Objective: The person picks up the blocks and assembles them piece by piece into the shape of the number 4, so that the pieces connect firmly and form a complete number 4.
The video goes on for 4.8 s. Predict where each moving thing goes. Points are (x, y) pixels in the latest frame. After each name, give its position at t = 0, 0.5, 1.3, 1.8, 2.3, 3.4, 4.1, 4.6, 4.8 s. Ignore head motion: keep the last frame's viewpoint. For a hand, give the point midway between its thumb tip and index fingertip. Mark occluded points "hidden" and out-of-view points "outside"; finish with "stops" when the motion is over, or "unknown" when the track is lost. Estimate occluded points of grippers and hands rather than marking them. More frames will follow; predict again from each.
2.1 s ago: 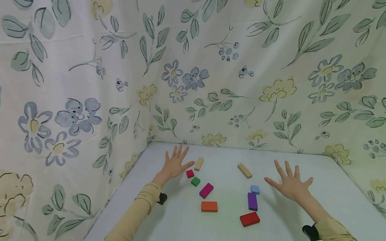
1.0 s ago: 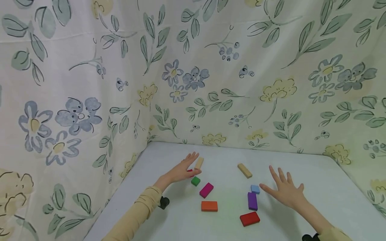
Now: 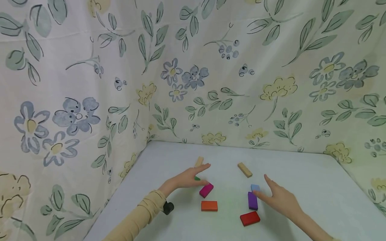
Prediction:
orange rectangular block: (209, 206) (209, 206) (209, 206) (209, 206) (210, 206) (212, 210) (219, 199) (225, 196) (227, 195)
red rectangular block: (250, 218) (250, 218) (250, 218) (250, 218) (248, 218) (246, 218) (243, 212) stops
left hand: (210, 175) (214, 187) (216, 204) (215, 207) (213, 209) (212, 210) (219, 201) (226, 197) (228, 196)
right hand: (261, 186) (254, 194) (251, 216) (250, 228) (247, 226) (245, 222) (243, 215) stops

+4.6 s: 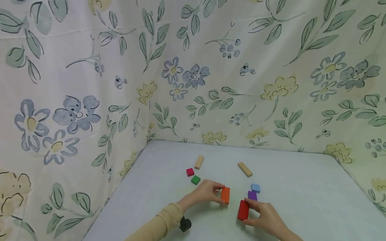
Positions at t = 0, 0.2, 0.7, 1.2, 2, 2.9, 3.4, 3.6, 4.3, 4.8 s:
red rectangular block: (244, 210) (244, 210) (244, 210) (244, 211) (243, 211) (236, 211) (234, 211) (233, 211) stops
left hand: (226, 197) (228, 196) (231, 196) (231, 195) (233, 195) (233, 203) stops
right hand: (244, 213) (244, 213) (244, 213) (244, 213) (243, 214) (236, 213) (234, 214) (234, 214) stops

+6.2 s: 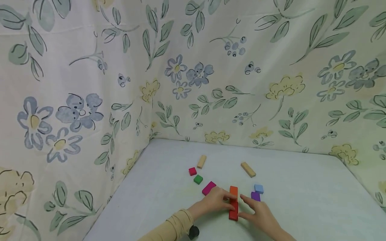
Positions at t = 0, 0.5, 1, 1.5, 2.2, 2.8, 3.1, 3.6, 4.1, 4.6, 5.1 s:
light blue square block: (259, 189) (259, 189) (259, 189) (259, 189) (259, 189) (258, 189) (259, 189) (261, 187) (261, 182) (257, 181) (252, 179)
right hand: (239, 207) (248, 194) (261, 185) (266, 184) (264, 190) (263, 192) (263, 191) (265, 188) (266, 183) (262, 182) (256, 179)

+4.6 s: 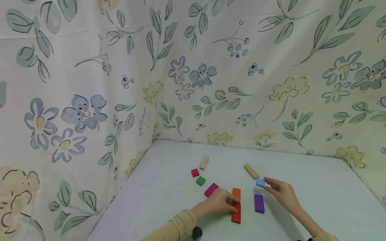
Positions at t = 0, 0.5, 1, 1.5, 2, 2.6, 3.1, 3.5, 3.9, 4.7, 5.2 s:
light blue square block: (261, 183) (256, 181) (248, 177) (243, 173) (240, 176) (238, 182) (237, 184) stops
right hand: (265, 184) (260, 181) (253, 179) (248, 174) (244, 177) (241, 182) (240, 185) stops

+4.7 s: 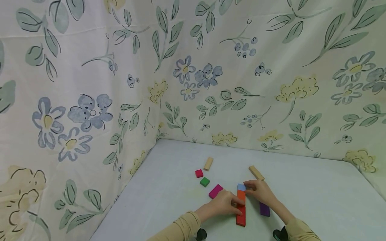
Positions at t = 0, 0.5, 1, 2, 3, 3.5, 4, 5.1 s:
purple rectangular block: (265, 208) (265, 208) (265, 208) (265, 208) (263, 205) (262, 206) (265, 204) (266, 199)
right hand: (244, 190) (245, 188) (254, 185) (269, 200) (263, 206) (262, 210) (267, 210) (271, 202)

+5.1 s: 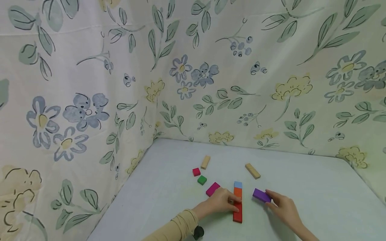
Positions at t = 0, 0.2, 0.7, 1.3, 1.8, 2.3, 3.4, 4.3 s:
purple rectangular block: (262, 196) (262, 194) (265, 186) (264, 177) (263, 174) (260, 173) (254, 179) (252, 186)
right hand: (267, 199) (268, 196) (271, 187) (270, 178) (269, 175) (265, 174) (259, 180) (257, 186)

